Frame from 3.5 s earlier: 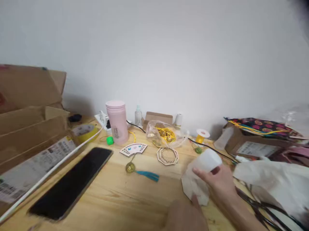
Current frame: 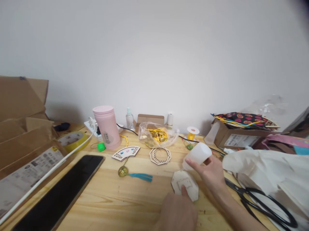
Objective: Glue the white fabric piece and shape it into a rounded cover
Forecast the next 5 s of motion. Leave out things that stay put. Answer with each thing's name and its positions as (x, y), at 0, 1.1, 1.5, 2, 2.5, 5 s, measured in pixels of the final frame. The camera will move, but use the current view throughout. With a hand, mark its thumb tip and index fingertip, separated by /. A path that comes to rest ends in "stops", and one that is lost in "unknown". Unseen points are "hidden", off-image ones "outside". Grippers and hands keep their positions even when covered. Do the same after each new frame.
white plastic glue bottle with yellow label: (197, 157) (194, 158) (198, 155) (199, 153) (188, 157) (189, 162)
right hand: (185, 158)/(190, 155) (184, 159)/(189, 156) (188, 156)/(194, 153) (188, 156)/(192, 153) (178, 163)/(183, 160) (179, 164)/(184, 160)

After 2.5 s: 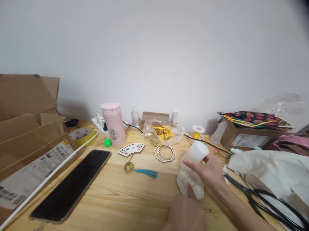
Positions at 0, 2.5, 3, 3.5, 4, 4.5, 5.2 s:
white plastic glue bottle with yellow label: (195, 156) (196, 160) (197, 160) (195, 163) (196, 159) (209, 154) (205, 155)
solid octagonal wooden plate: (190, 184) (191, 185) (190, 185) (190, 186) (190, 185) (190, 181) (188, 178)
small white fabric piece: hidden hidden hidden hidden hidden (194, 223) (201, 228)
left hand: (193, 208)/(192, 188) (193, 207)/(191, 186) (194, 211)/(190, 188) (193, 210)/(190, 187) (191, 207)/(191, 187) (181, 196)/(188, 182) (192, 211)/(188, 194)
right hand: (185, 161)/(189, 158) (186, 162)/(190, 159) (185, 165)/(189, 161) (185, 168)/(189, 163) (187, 163)/(192, 159) (200, 155)/(202, 150) (195, 155)/(198, 152)

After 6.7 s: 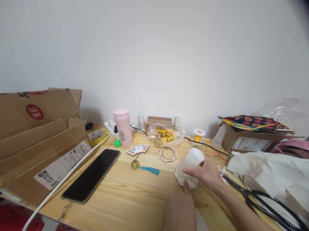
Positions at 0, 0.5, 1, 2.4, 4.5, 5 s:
white plastic glue bottle with yellow label: (192, 162) (191, 158) (191, 156) (189, 160) (196, 164) (217, 145)
left hand: (179, 196)/(181, 180) (182, 196)/(181, 181) (179, 198)/(182, 181) (181, 197)/(183, 180) (207, 227)/(202, 199) unknown
right hand: (182, 167)/(187, 163) (183, 161)/(188, 157) (183, 158)/(188, 154) (180, 167)/(185, 162) (190, 175)/(192, 164) (210, 150)/(207, 141)

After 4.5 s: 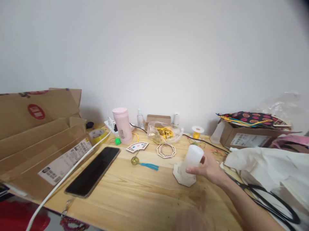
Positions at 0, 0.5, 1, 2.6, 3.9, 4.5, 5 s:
white plastic glue bottle with yellow label: (193, 160) (214, 142) hidden (200, 151) stops
small white fabric piece: hidden hidden (167, 208) outside (189, 202) stops
right hand: (187, 170)/(189, 160) (206, 146)/(204, 138) (195, 152)/(194, 155) (197, 213)/(198, 222) (200, 185)/(197, 183) (201, 185)/(194, 186) (201, 186)/(195, 188)

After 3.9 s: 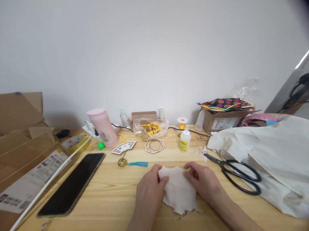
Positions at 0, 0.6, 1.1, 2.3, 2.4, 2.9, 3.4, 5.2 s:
left hand: (164, 177)/(163, 170) (164, 177)/(170, 167) (164, 177)/(172, 173) (192, 207)/(190, 181) (194, 210)/(193, 183) outside/(204, 196) (204, 230)/(197, 191) (172, 198)/(175, 186)
right hand: (187, 172)/(185, 170) (188, 171)/(182, 173) (188, 172)/(183, 175) (194, 168)/(190, 167) (193, 169)/(189, 167) (193, 169)/(189, 167) (187, 181)/(179, 168) (180, 189)/(171, 175)

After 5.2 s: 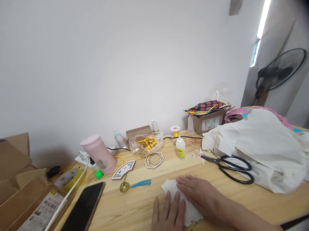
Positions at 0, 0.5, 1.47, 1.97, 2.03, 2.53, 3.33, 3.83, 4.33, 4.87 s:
white plastic glue bottle with yellow label: (181, 148) (181, 148) (181, 148) (181, 148) (181, 148) (181, 148) (181, 148) (179, 142) (181, 140) (186, 138)
small white fabric piece: (182, 201) (180, 201) (182, 198) (180, 193) (180, 193) (179, 193) (179, 191) (174, 185) (173, 185) (184, 187)
left hand: (183, 212)/(183, 197) (180, 213)/(178, 199) (186, 223)/(189, 206) (179, 218)/(181, 202) (182, 218)/(183, 200) (183, 204)/(177, 189) (169, 195)/(175, 183) (204, 195)/(195, 173) (202, 197)/(195, 172) (175, 185)/(179, 172)
right hand: (187, 199)/(176, 187) (186, 214)/(173, 192) outside/(190, 206) (197, 230)/(182, 205) (195, 230)/(180, 205) (190, 209)/(176, 190) (186, 198)/(176, 183) (178, 147)/(178, 141) (180, 147)/(182, 137) (177, 150)/(176, 150)

